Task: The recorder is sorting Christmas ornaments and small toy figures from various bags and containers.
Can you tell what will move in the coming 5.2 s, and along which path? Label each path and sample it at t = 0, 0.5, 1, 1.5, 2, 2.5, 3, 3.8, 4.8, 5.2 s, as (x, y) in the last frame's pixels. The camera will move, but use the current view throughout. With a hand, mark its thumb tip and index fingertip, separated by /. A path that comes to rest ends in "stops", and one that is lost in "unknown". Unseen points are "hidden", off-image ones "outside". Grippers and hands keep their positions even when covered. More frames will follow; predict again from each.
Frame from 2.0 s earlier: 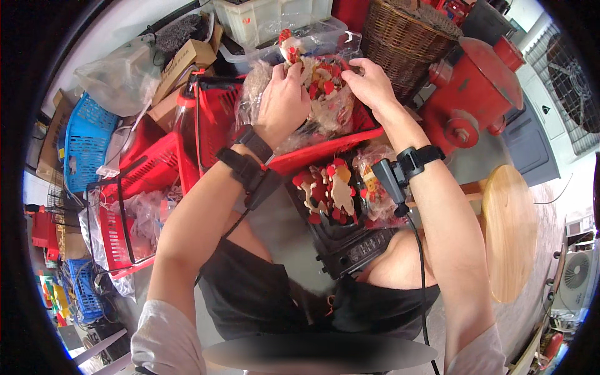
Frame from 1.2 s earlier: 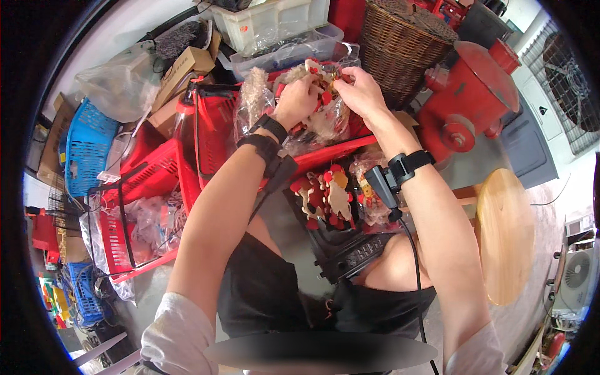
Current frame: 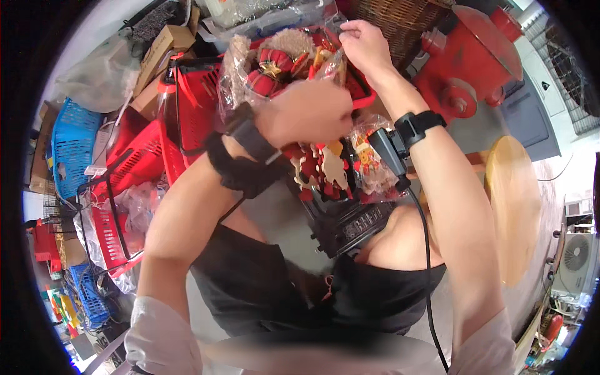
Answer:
large clear plastic bag: (279, 71) (282, 83) (282, 85) (285, 82) (270, 82) (295, 81) (287, 75) (296, 76) (287, 81) (285, 80)
plush Christmas bear ornament: (333, 166) (334, 160) (353, 155) (335, 114) (310, 65) (282, 16) (311, 44) (316, 60) (307, 68) (307, 68)
plush Christmas ornament: (317, 169) (317, 169) (317, 169) (317, 169) (317, 169) (317, 169) (317, 169) (317, 169) (332, 173) (336, 178)
left hand: (297, 125)/(294, 120) (307, 181)/(317, 179) (355, 157)/(356, 150) (356, 157)/(358, 144) (338, 119)/(346, 105) (289, 75)/(301, 57) (283, 83)/(300, 57) (296, 65)/(296, 60) (304, 181)/(312, 167) (320, 176)/(327, 165)
right hand: (335, 35)/(338, 28) (342, 36)/(349, 27) (343, 37)/(351, 27) (346, 32)/(352, 28) (338, 23)/(338, 26) (329, 28)/(336, 30) (320, 43)/(336, 34) (335, 41)/(341, 34) stops

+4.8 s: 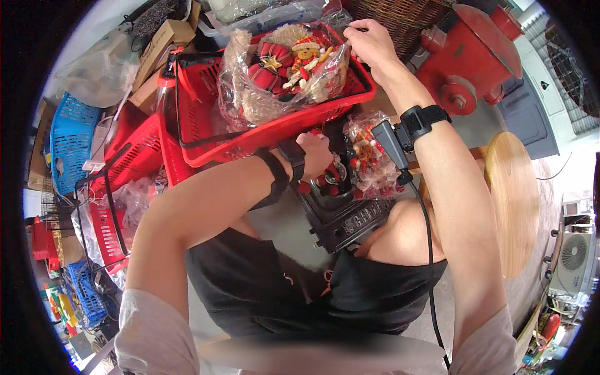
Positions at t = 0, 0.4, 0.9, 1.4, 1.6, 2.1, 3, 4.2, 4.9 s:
large clear plastic bag: (281, 75) (279, 74) (278, 76) (278, 77) (280, 76) (258, 68) (290, 66) (279, 74) (277, 76)
plush Christmas ornament: (327, 167) (331, 172) (320, 146) (334, 143) (349, 123) (344, 53) (299, 50) stops
red-backed plush Christmas ornament: hidden hidden hidden hidden hidden (309, 159) (309, 159) (316, 174) (324, 166)
left hand: (299, 175)/(307, 162) (315, 170)/(322, 159) (306, 179)/(309, 175) (317, 173)/(322, 166) (326, 154)/(334, 148) (294, 100)/(304, 88) (275, 77)/(276, 63) (303, 160)/(296, 149) (301, 156)/(304, 150)
right hand: (328, 31)/(338, 25) (327, 32)/(336, 26) (326, 32)/(336, 26) (323, 33)/(328, 29) (329, 32)/(338, 27) (324, 30)/(328, 29) (323, 33)/(326, 31) (340, 35)/(341, 31) (344, 31)/(344, 27)

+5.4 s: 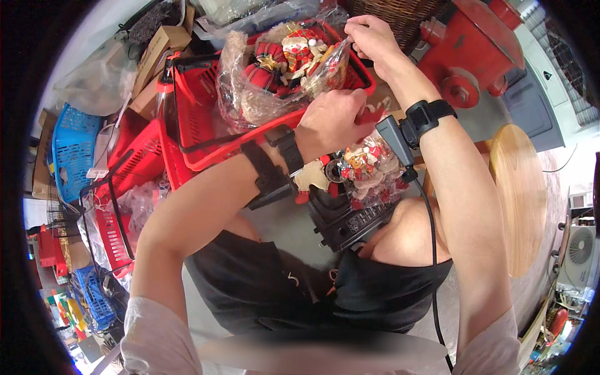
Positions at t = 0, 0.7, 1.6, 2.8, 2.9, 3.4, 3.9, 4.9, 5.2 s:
large clear plastic bag: (279, 75) (289, 70) (289, 67) hidden hidden hidden (276, 72) stops
red-backed plush Christmas ornament: (366, 114) (204, 7) (293, 45) (288, 42) stops
beige plush bear ornament: (312, 175) (312, 175) (312, 175) (312, 175) (312, 175) (315, 172) (322, 172) (334, 171) (333, 173)
left hand: (345, 122)/(341, 111) (219, 21)/(206, 24) (284, 85)/(290, 80) (221, 58)/(226, 48) (257, 90)/(260, 81) (292, 179)/(304, 159) (313, 174)/(304, 160) (314, 179)/(317, 166) (313, 172)/(316, 159)
right hand: (339, 31)/(339, 29) (325, 29)/(326, 27) (333, 27)/(329, 23) unknown

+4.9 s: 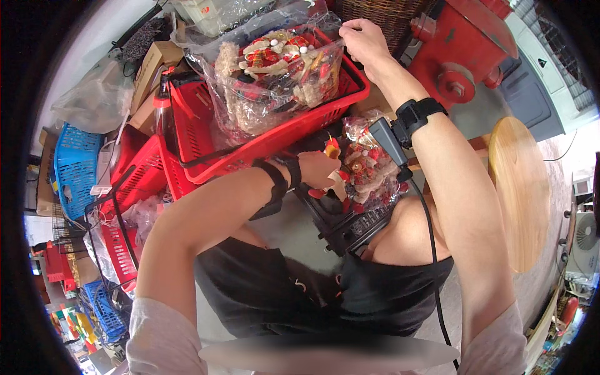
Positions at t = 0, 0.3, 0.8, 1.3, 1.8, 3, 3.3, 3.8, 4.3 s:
large clear plastic bag: (271, 79) (271, 78) (273, 77) (271, 77) (269, 72) (271, 71) (272, 66) stops
beige plush bear ornament: (335, 175) (334, 178) (339, 181) (336, 180) (331, 150) (271, 50) (281, 52) (285, 45) (276, 51)
left hand: (316, 184)/(319, 171) (314, 178)/(317, 164) (316, 176)/(321, 158) (306, 161)/(315, 156) (331, 130)/(332, 116) (234, 31)/(229, 25) (258, 40)/(240, 24) (264, 66)/(269, 52) (266, 78)/(278, 71)

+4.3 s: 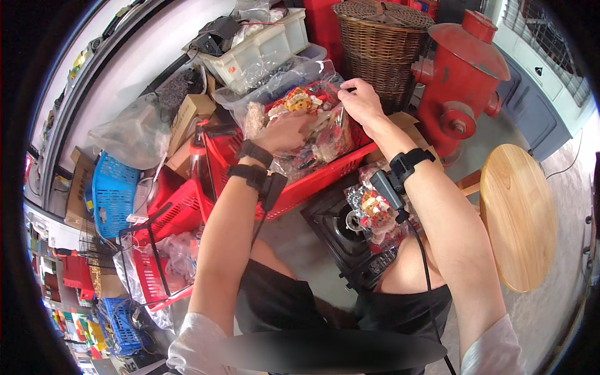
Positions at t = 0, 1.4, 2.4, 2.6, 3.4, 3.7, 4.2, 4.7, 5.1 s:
large clear plastic bag: (293, 122) (323, 132) (302, 135) stops
beige plush bear ornament: (300, 108) hidden (310, 116) stops
bunch of cellophane-wrapped bear ornaments: (375, 208) (375, 208) (390, 204) (389, 203) (392, 206) (405, 204) (413, 168) (345, 90) (243, 52)
left hand: (293, 133)/(303, 126) (300, 111)/(292, 110) (368, 217)/(395, 192) (365, 218)/(392, 199) (360, 219)/(371, 205) (362, 218)/(359, 211) (373, 196)/(376, 186) (303, 127)/(300, 108) (227, 76)/(212, 59)
right hand: (324, 94)/(329, 89) (363, 79)/(361, 77) (375, 162)/(386, 162) (366, 170)/(380, 170) (377, 194)/(386, 198) (373, 183)/(385, 193) (364, 130)/(373, 138) (343, 90)/(348, 93) (336, 70)/(341, 68)

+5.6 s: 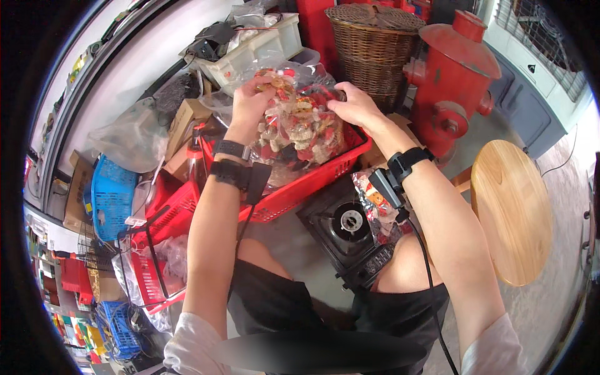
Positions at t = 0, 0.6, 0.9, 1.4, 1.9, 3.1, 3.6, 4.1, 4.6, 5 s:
bunch of cellophane-wrapped bear ornaments: (291, 105) (267, 111) (282, 126) (289, 125) (291, 126) (291, 126) (291, 126) hidden hidden hidden
cellophane-wrapped bear ornament: (381, 206) (381, 206) (381, 206) (381, 206) (381, 206) (384, 205) (368, 173) (314, 79) (284, 119) (295, 120)
left hand: (257, 91)/(260, 83) (232, 94)/(235, 88) (239, 128)/(233, 116) (264, 144)/(252, 144) (245, 145)/(232, 147) (340, 232)/(339, 223) (368, 191)/(358, 163) (310, 134)/(297, 109) (275, 130)/(277, 116) (295, 152)/(305, 131)
right hand: (310, 105)/(320, 88) (310, 105)/(318, 86) (305, 106)/(314, 87) (321, 98)/(322, 87) (320, 94)/(325, 84) (390, 176)/(393, 171) (364, 127)/(358, 133) (370, 93)/(363, 95) (311, 85)/(319, 68) (319, 104)/(320, 92)

